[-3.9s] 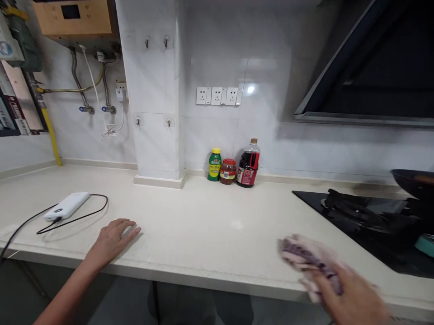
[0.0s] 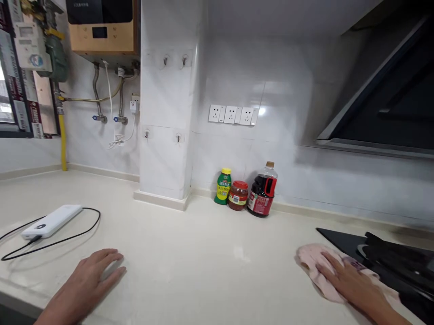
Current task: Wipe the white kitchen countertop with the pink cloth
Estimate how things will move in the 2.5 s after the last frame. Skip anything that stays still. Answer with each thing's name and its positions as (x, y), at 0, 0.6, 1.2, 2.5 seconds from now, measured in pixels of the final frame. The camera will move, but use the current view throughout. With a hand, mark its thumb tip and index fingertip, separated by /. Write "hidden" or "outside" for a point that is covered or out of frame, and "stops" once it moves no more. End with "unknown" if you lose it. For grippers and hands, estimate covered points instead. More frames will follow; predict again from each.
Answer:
pink cloth with purple patch: hidden (207, 220) (143, 270) (232, 285)

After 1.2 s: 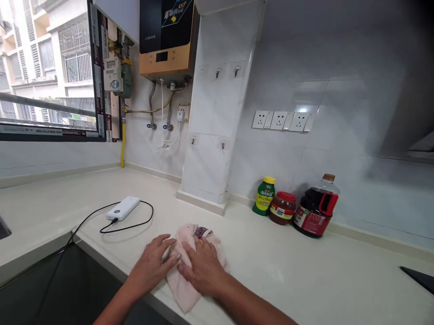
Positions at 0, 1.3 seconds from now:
pink cloth with purple patch: (193, 262) (285, 301)
right hand: (180, 269)/(184, 244) (295, 320)/(299, 297)

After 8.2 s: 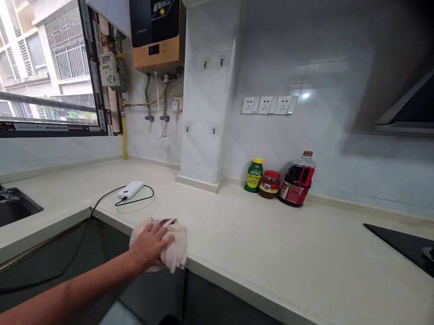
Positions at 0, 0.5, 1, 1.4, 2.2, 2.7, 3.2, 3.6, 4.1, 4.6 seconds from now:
pink cloth with purple patch: (161, 244) (276, 293) (290, 315) (221, 274) outside (308, 306) (247, 283) outside (288, 304) (244, 259)
left hand: (166, 262)/(172, 239) (298, 315)/(298, 298) outside/(296, 293) (214, 232)/(214, 229) (219, 242)/(215, 234) (220, 243)/(216, 235) (216, 239)/(214, 233) (215, 240)/(215, 233) (219, 241)/(215, 234) (215, 235)/(215, 234)

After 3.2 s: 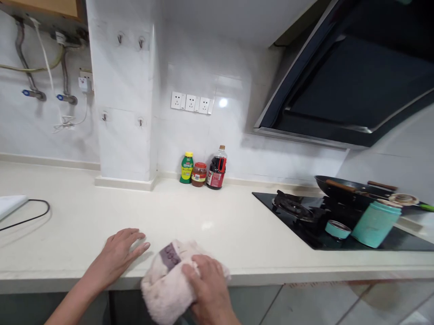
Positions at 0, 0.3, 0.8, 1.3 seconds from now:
pink cloth with purple patch: (175, 278) (276, 270) (209, 276) (172, 256)
right hand: (185, 285)/(186, 270) (269, 269)/(274, 255) (218, 292)/(215, 265) (182, 248)/(183, 242)

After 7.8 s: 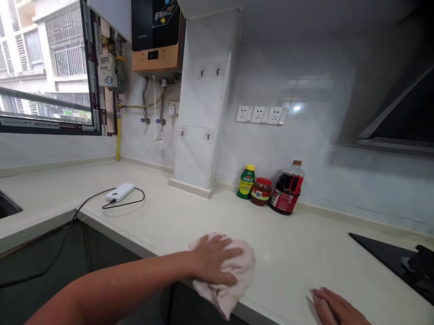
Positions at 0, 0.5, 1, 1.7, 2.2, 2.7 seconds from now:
pink cloth with purple patch: (225, 269) (181, 224) (243, 284) (249, 275) hidden hidden
left hand: (239, 288)/(241, 251) (197, 228)/(189, 209) (254, 291)/(248, 256) (222, 264)/(224, 247) (227, 302)/(228, 259) (219, 299)/(226, 259)

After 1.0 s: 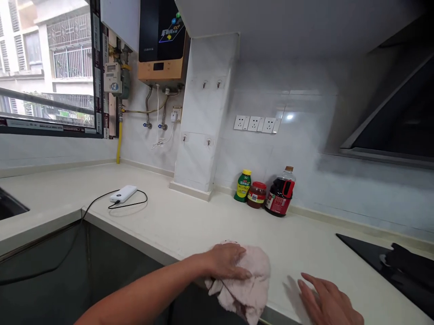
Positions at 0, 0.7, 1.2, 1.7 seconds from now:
left hand: (252, 280)/(247, 251) (223, 257)/(224, 243) (228, 290)/(228, 254) (221, 290)/(226, 256)
right hand: (300, 283)/(298, 276) (257, 272)/(250, 257) unknown

